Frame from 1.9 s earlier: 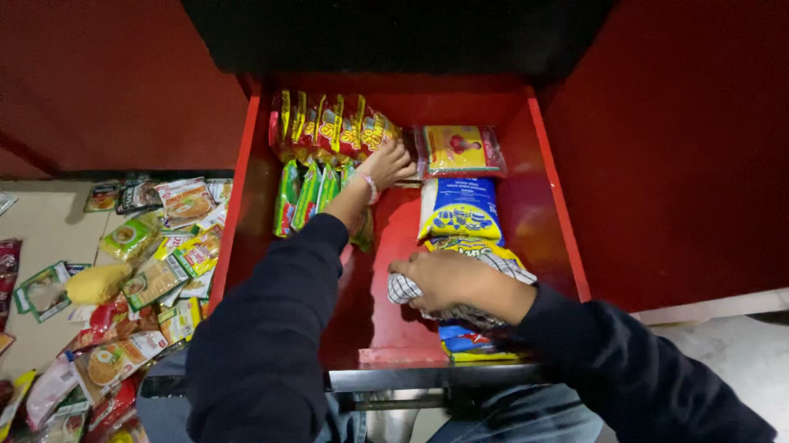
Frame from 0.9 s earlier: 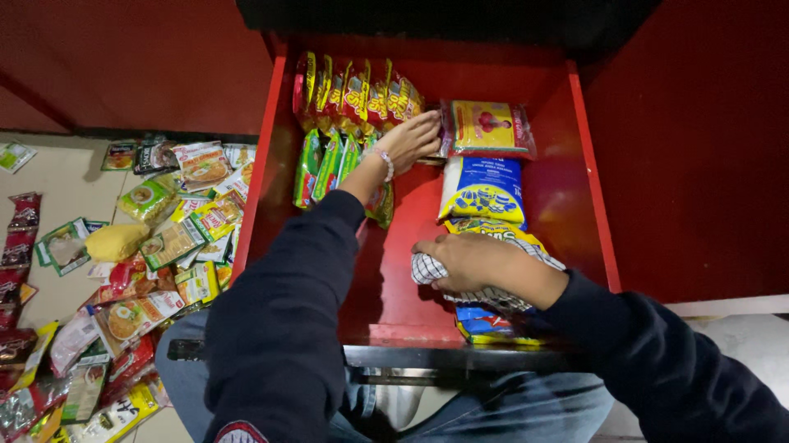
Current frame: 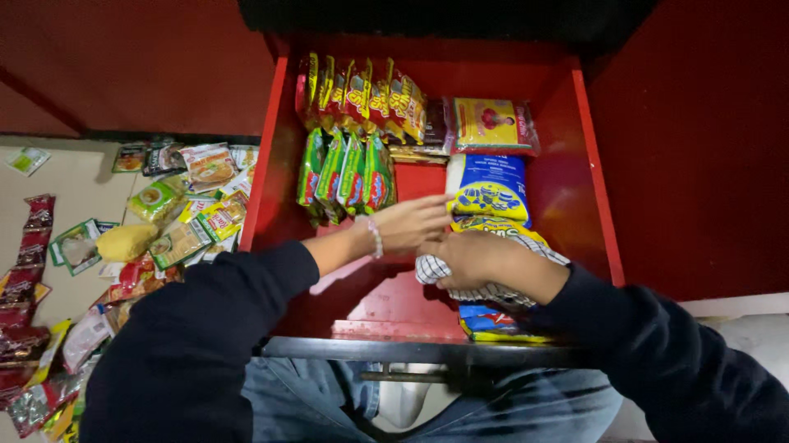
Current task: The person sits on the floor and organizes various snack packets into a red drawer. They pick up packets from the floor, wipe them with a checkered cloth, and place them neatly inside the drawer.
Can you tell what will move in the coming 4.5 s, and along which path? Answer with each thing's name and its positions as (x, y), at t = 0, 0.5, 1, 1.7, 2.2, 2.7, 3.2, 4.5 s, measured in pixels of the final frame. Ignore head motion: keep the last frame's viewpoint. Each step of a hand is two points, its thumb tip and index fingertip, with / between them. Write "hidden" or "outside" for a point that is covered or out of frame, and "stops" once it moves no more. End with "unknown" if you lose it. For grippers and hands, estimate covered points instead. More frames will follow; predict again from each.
left hand: (428, 240)/(438, 225) (425, 248)/(447, 230) (402, 235)/(396, 233) (404, 253)/(406, 248) (403, 254)/(405, 250) (403, 255)/(406, 251) (403, 256)/(405, 252) (410, 259)/(422, 249)
right hand: (443, 289)/(426, 255) (443, 292)/(430, 260) (463, 303)/(433, 250) (457, 291)/(444, 260) (455, 290)/(441, 260) (455, 291)/(440, 258) (453, 292)/(441, 261) (452, 293)/(446, 262)

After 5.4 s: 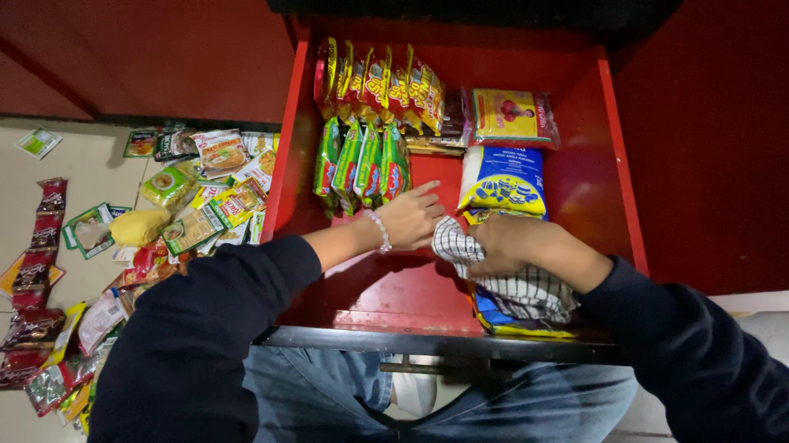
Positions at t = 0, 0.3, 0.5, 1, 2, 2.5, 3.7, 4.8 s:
black-and-white checkered cloth: (487, 271) (491, 277) (479, 286) (464, 290) (466, 292) (465, 292) (475, 197) (463, 210)
left hand: (434, 239)/(434, 223) (427, 230)/(427, 225) (428, 234)/(426, 228) (429, 232)/(427, 228) (424, 235)/(428, 234) (424, 237)/(426, 232) (423, 193)/(417, 185) (460, 183)/(446, 167)
right hand: (473, 278)/(476, 246) (468, 282)/(475, 264) (448, 288)/(469, 264) (430, 289)/(451, 266) (432, 293)/(452, 270) (440, 307)/(448, 261) (474, 171)/(483, 160) (458, 174)/(449, 184)

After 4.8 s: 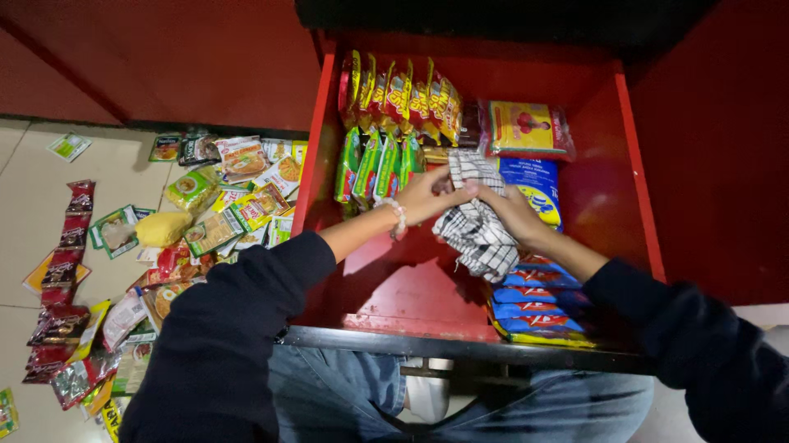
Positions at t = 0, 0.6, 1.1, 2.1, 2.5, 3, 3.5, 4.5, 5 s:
black-and-white checkered cloth: (477, 221) (449, 280) (456, 282) (446, 243) (440, 235) (436, 237) (377, 214) (411, 223) (394, 219)
clear bag of brown sugar: hidden hidden outside outside outside (12, 438) stops
bunch of yellow and white seasoning packets: (170, 298) (170, 298) (170, 298) (170, 298) (170, 298) (170, 298) (191, 296) (32, 281) (127, 325)
left hand: (475, 195)/(462, 179) (126, 343)/(106, 333) outside outside outside (160, 318)/(151, 312) (240, 275)/(241, 256) (63, 297)/outside (168, 257)/(137, 234)
right hand: (473, 186)/(463, 195) (454, 242)/(425, 250) (458, 246)/(429, 254) (440, 216)/(434, 208) (429, 217)/(426, 207) (422, 220)/(425, 207) (387, 239)/(381, 215) (418, 252)/(415, 226) (406, 247)/(399, 222)

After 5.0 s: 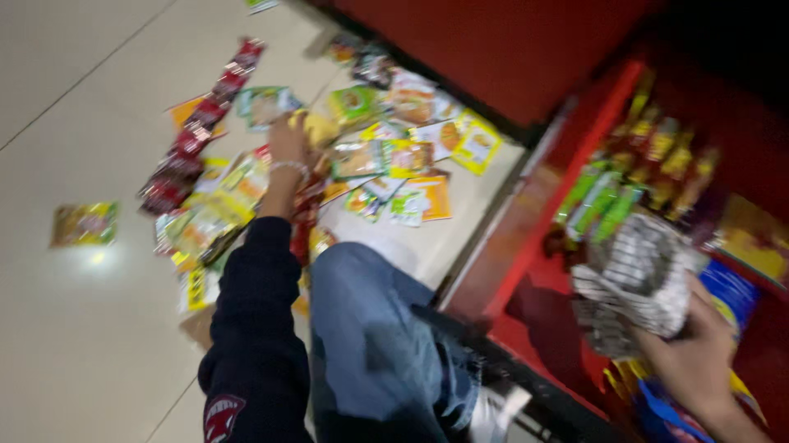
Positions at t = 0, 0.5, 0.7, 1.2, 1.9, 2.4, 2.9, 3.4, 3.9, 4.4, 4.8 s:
black-and-white checkered cloth: (631, 278) (632, 313) (685, 323) outside outside outside outside outside outside outside outside
clear bag of yellow margarine: (318, 127) (338, 125) (340, 113) (781, 203) outside outside outside outside outside outside outside
left hand: (317, 148)/(304, 112) (318, 127)/(318, 120) (313, 110)/(309, 105) outside outside outside outside outside outside outside outside
right hand: (626, 316)/(638, 287) (637, 351)/(647, 309) (697, 331)/(693, 299) outside outside outside outside outside outside outside outside

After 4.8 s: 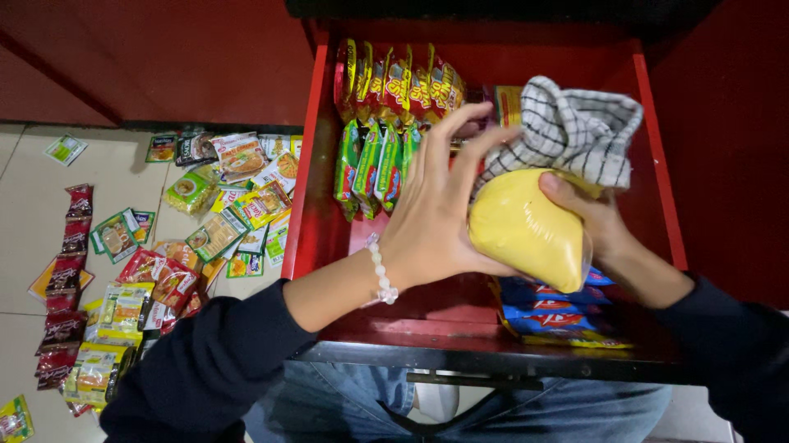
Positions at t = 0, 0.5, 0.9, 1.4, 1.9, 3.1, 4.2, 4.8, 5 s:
black-and-white checkered cloth: (570, 135) (543, 143) (537, 144) (502, 128) (451, 153) (479, 183) (441, 158) (453, 157) (450, 146)
clear bag of yellow margarine: (528, 228) (514, 229) (511, 223) (495, 197) (479, 197) (493, 237) (496, 192) (476, 214) (449, 202)
left hand: (527, 271)/(512, 140) (516, 274)/(500, 154) (514, 255)/(494, 150) (494, 221)/(462, 136) (487, 215)/(435, 147) (500, 223)/(503, 184) (436, 149)/(446, 141) (424, 138)/(495, 157) (395, 129)/(458, 150)
right hand: (545, 180)/(529, 164) (586, 166)/(543, 152) (584, 165)/(546, 144) (591, 136)/(572, 114) (485, 199)/(499, 170) (482, 243)/(493, 185) (468, 210)/(501, 159) (462, 241)/(469, 160) (465, 236)/(493, 149)

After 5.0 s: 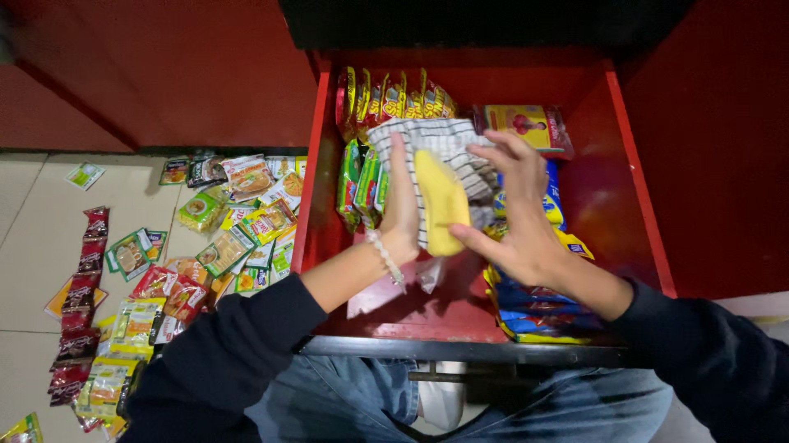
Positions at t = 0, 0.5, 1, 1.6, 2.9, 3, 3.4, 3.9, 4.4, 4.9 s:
black-and-white checkered cloth: (441, 154) (408, 156) (408, 136) (483, 180) (484, 218) (482, 220) (486, 216) (484, 221) (485, 230) (462, 218)
clear bag of yellow margarine: (441, 203) (420, 202) (424, 193) (462, 244) (456, 262) (462, 268) (478, 267) (487, 268) (459, 275) (479, 247)
left hand: (391, 139)/(450, 158) (365, 153)/(408, 160) (357, 133)/(403, 142) (481, 207)/(485, 186) (478, 223)/(481, 204) (478, 233)/(487, 199) (467, 229)/(489, 198) (476, 242)/(488, 198) (476, 242)/(477, 213) (464, 226)/(462, 194)
right hand: (455, 230)/(477, 152) (432, 257)/(452, 204) (464, 238)/(465, 187) (492, 234)/(477, 222) (510, 233)/(504, 208) (516, 223)/(504, 206) (509, 228)/(503, 210) (500, 226)/(497, 209) (499, 234)/(496, 218) (499, 224)/(492, 214)

